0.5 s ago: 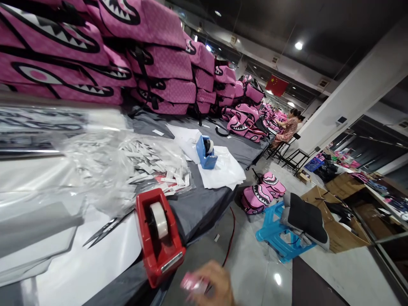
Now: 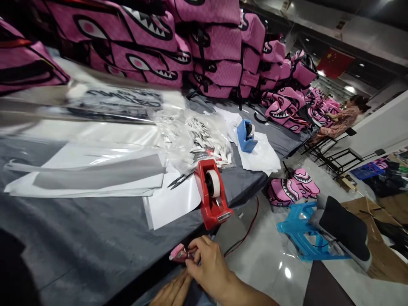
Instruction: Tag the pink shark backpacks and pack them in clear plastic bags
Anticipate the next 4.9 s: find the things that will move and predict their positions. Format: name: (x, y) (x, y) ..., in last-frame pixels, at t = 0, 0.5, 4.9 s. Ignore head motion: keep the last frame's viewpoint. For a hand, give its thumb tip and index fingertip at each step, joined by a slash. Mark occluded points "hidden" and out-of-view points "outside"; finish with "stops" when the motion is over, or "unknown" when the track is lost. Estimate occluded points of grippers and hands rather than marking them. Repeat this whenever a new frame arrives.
right hand: (191, 263)/(185, 253) (208, 263)/(217, 260) unknown

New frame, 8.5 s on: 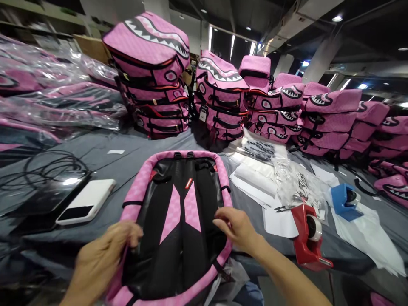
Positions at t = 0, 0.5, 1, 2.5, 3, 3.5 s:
pink shark backpack with black back panel: (178, 221) (180, 204) (189, 207) hidden hidden (193, 181)
left hand: (133, 225)/(135, 235) (198, 203)/(202, 188) (205, 210)/(208, 193) unknown

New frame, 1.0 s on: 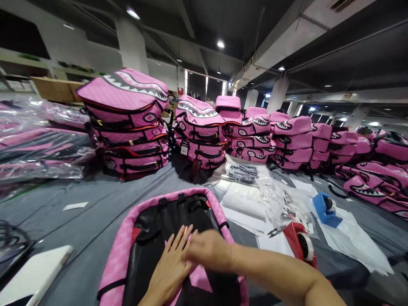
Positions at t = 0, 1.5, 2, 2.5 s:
pink shark backpack with black back panel: (177, 259) hidden hidden (179, 225)
right hand: (183, 265)/(188, 264) (233, 183)/(235, 185) (234, 180)/(235, 180) (227, 167)/(230, 175)

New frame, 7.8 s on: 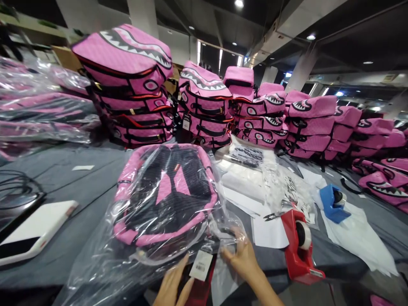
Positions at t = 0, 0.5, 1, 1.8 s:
clear plastic packing bag: (156, 221) (163, 217) (161, 213) (166, 213)
right hand: (224, 251)/(228, 234) (221, 272)/(223, 272) (225, 279)/(229, 275) (244, 298)/(240, 281)

